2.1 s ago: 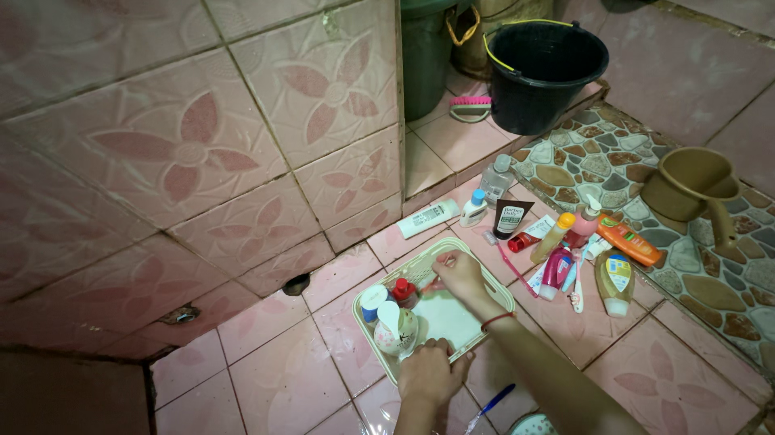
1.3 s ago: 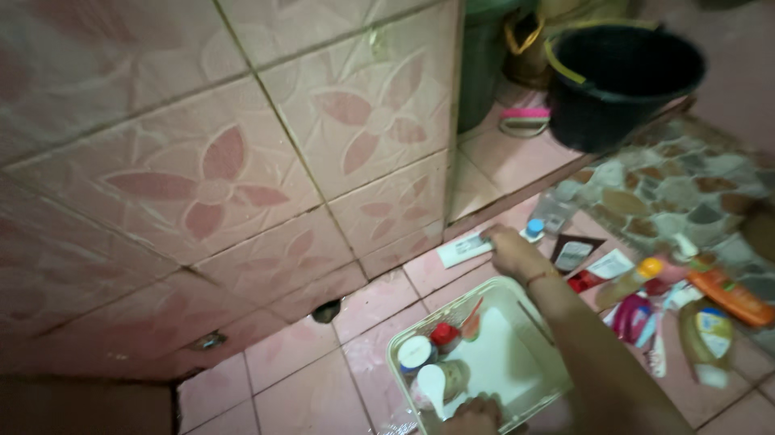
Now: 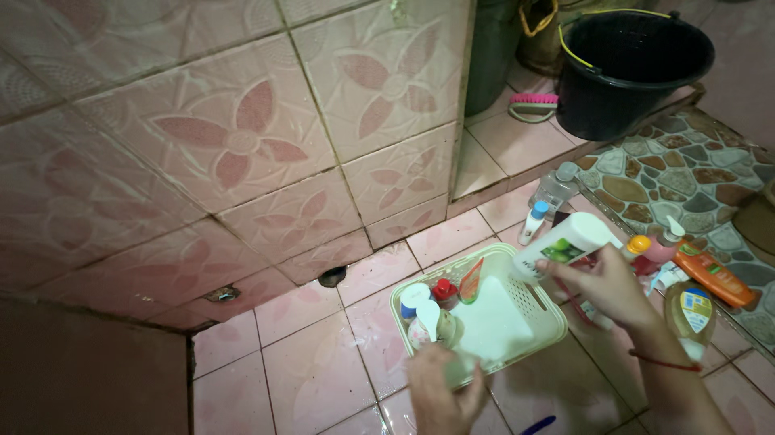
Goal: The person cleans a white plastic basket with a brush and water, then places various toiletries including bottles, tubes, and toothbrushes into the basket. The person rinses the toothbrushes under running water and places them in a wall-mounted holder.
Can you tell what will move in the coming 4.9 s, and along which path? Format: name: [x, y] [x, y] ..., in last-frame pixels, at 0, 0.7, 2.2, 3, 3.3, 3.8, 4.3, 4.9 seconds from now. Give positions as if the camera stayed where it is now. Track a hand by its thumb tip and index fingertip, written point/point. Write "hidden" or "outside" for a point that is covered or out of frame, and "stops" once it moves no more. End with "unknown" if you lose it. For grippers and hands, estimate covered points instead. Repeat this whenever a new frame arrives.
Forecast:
white bottle with green label: [561, 247] [453, 307] [424, 327] stops
pale bottle with white pump: [451, 366] [452, 373] [445, 346] stops
slim yellow bottle with orange cap: [632, 249] [632, 249] [611, 268] [517, 351] [501, 364] [506, 363] [497, 360] [493, 357]
yellow shampoo bottle with white cap: [690, 317] [690, 317] [690, 317] [690, 317] [690, 317] [690, 317] [690, 317] [709, 282]
left hand: [481, 364]/[456, 352] [448, 376]/[446, 352] [512, 410]/[505, 359] [513, 394]/[471, 340] [507, 386]/[471, 338] [497, 383]/[482, 341] [497, 383]/[487, 345] [499, 376]/[488, 343]
right hand: [543, 265]/[552, 239] [459, 323]/[452, 287] [625, 269]/[621, 247] [510, 344]/[500, 321] [494, 368]/[480, 344] [581, 317]/[587, 295] [614, 301]/[630, 289] [693, 278]/[719, 271]

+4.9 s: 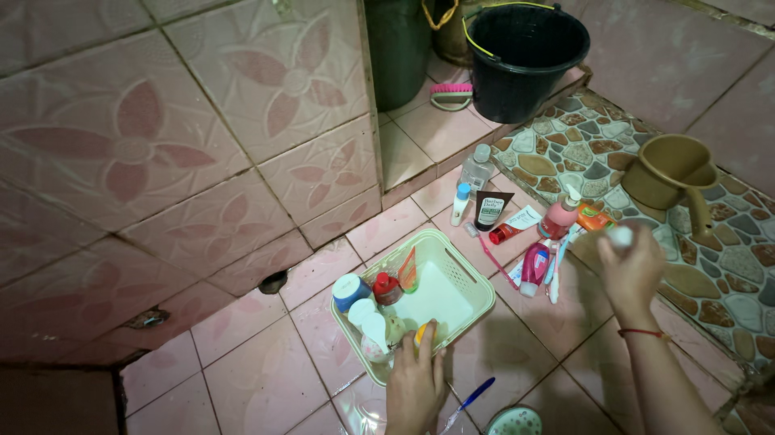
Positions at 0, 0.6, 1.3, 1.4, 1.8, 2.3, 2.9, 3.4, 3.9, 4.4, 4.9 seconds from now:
yellow shampoo bottle with white cap: [612, 242] [408, 304] [415, 310] stops
magenta bottle with white cap: [534, 267] [534, 267] [534, 267] [539, 258] [527, 234] [396, 293] [388, 300] stops
left hand: [441, 352]/[429, 321] [435, 347]/[430, 323] [433, 344]/[425, 319] [433, 345]/[426, 319] [432, 346]/[424, 320] [431, 343]/[423, 319] [428, 343]/[420, 319] [426, 346]/[420, 317] [426, 339]/[414, 315] [436, 346]/[413, 320] [444, 348]/[416, 320]
right hand: [600, 240]/[620, 231] [406, 304]/[404, 283] [505, 259]/[513, 246] [510, 281]/[523, 263] [530, 247]/[546, 232] [411, 292]/[400, 279] [410, 291]/[396, 281] [447, 320]/[419, 290] [431, 326]/[412, 291] [494, 233]/[494, 225] [501, 207]/[505, 199]

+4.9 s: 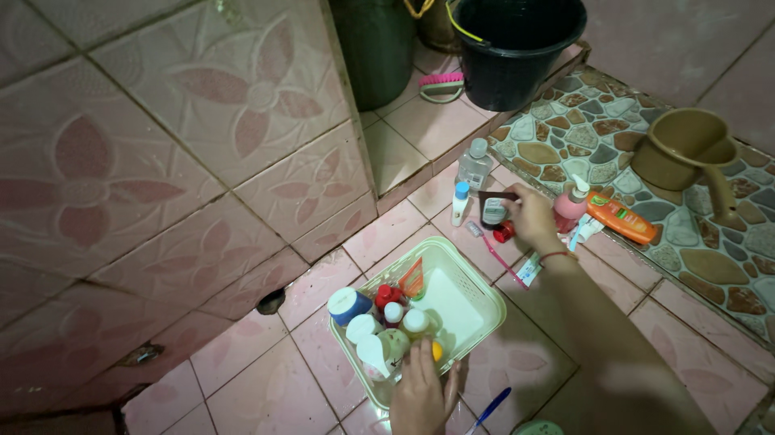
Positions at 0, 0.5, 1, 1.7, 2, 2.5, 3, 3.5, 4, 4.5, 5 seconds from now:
dark brown tube: [494, 209] [452, 275] [423, 293] stops
pink pump bottle: [569, 208] [569, 208] [569, 208] [556, 211] [475, 216] [434, 268] stops
small white bottle with blue cap: [459, 203] [459, 203] [459, 203] [459, 203] [459, 203] [459, 203] [459, 203] [463, 211] [456, 285] [443, 286] [443, 286]
orange shampoo bottle with green cap: [620, 219] [620, 219] [620, 219] [620, 219] [620, 219] [620, 219] [620, 219] [620, 219] [620, 219] [620, 219] [599, 210]
left hand: [455, 363]/[422, 335] [457, 361]/[425, 335] [456, 360]/[424, 334] [458, 362]/[426, 336] [458, 362]/[426, 336] [447, 359]/[426, 336] [447, 361]/[427, 336] [450, 361]/[432, 338] [444, 358]/[427, 337] [442, 358]/[423, 335] [438, 362]/[420, 339]
right hand: [503, 202]/[507, 193] [469, 261]/[463, 251] [434, 288]/[428, 270] [561, 202]/[574, 185] [505, 202]/[518, 182] [440, 270]/[436, 253] [472, 203]/[465, 175] [468, 205]/[473, 192] [463, 272]/[466, 255] [454, 272]/[461, 259] [595, 234]/[621, 208]

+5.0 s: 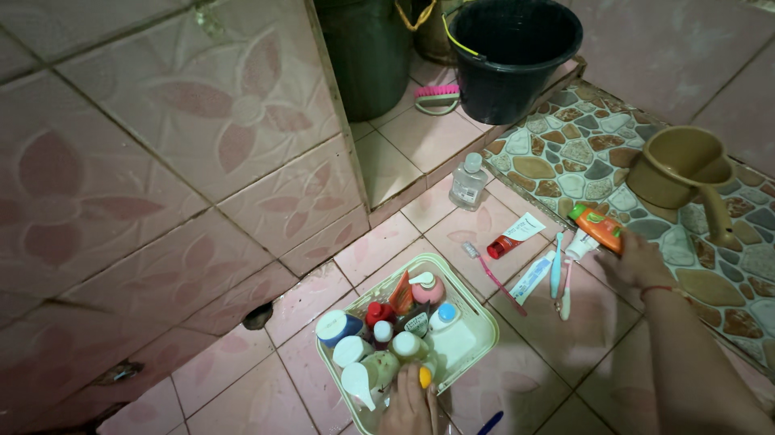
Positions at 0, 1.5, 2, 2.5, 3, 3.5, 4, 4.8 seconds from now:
slim yellow bottle with orange cap: [425, 377] [429, 365] [429, 364] [430, 366] [428, 364] [424, 360] [421, 362] [421, 368]
orange shampoo bottle with green cap: [599, 227] [437, 330] [434, 331] [430, 324] stops
red and white tube: [515, 237] [515, 237] [515, 237] [515, 237] [514, 228] [519, 253] [431, 356] [449, 345]
right hand: [595, 252]/[623, 225] [445, 324]/[431, 296] [448, 336]/[430, 313] [479, 253]/[476, 229] [509, 243]/[525, 243] [519, 254]/[519, 249] [434, 352]/[430, 341] [467, 178]/[466, 132]

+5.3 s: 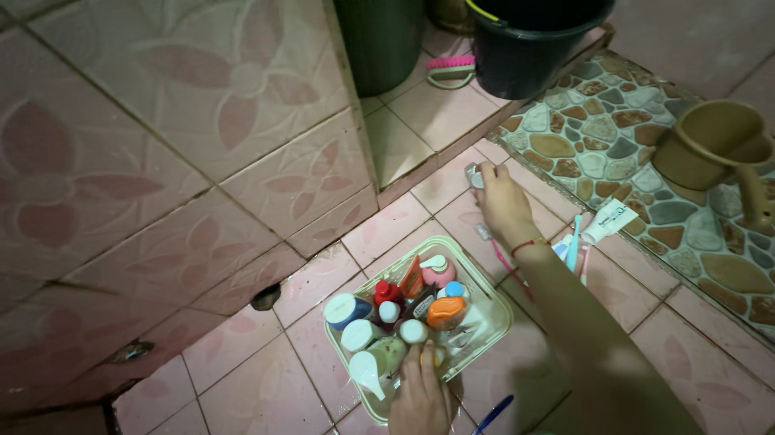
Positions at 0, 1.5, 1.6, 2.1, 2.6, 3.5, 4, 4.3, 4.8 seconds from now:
slim yellow bottle with orange cap: [434, 358] hidden hidden hidden hidden [413, 358] stops
clear plastic bottle: [477, 181] [488, 314] [481, 317] stops
white and blue toothpaste tube: [561, 249] [561, 249] [561, 249] [561, 249] [542, 277] [480, 260] [477, 269] [478, 266] [467, 275]
left hand: [439, 378]/[424, 341] [457, 357]/[459, 339] [456, 362]/[458, 342] [460, 359]/[450, 350] [461, 358]/[445, 334] stops
right hand: [477, 191]/[485, 170] [481, 297]/[515, 294] [472, 302]/[505, 294] [501, 283]/[502, 280] [558, 266]/[550, 256] [485, 259]/[479, 245] [483, 254]/[486, 241] [476, 257]/[479, 243] [467, 257]/[472, 244]

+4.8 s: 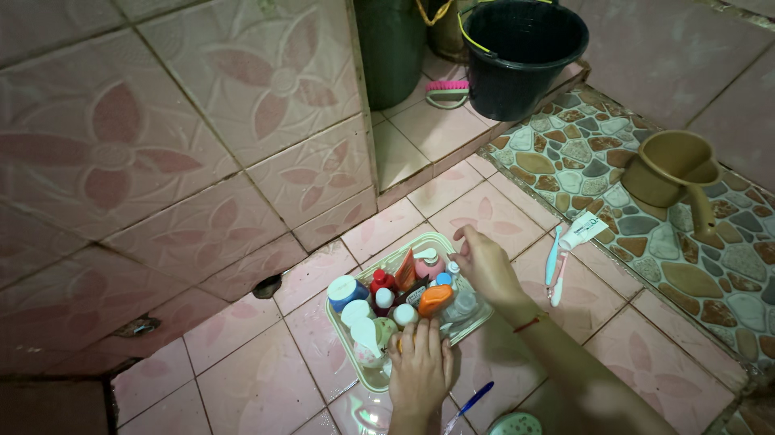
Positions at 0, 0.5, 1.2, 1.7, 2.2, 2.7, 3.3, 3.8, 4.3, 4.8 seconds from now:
light blue toothbrush: [552, 256] [552, 250] [553, 255] [532, 241] [513, 236] [535, 254] [560, 273] [463, 391] [534, 327] [516, 265]
white and pale pink toothbrush: [559, 280] [559, 280] [559, 280] [559, 280] [559, 280] [559, 280] [567, 284] [468, 403] [504, 324] [535, 257]
dark blue toothbrush: [473, 400] [473, 400] [473, 400] [473, 400] [473, 400] [473, 400] [473, 400] [467, 401] [503, 338] [496, 258]
right hand: [454, 253]/[459, 241] [536, 271]/[556, 265] [548, 273]/[561, 278] [544, 254]/[542, 264] [510, 251]/[507, 252] [539, 255]/[533, 287] [544, 285]/[549, 294] [485, 394]/[481, 382] [514, 336]/[517, 326] [517, 269]/[524, 278]

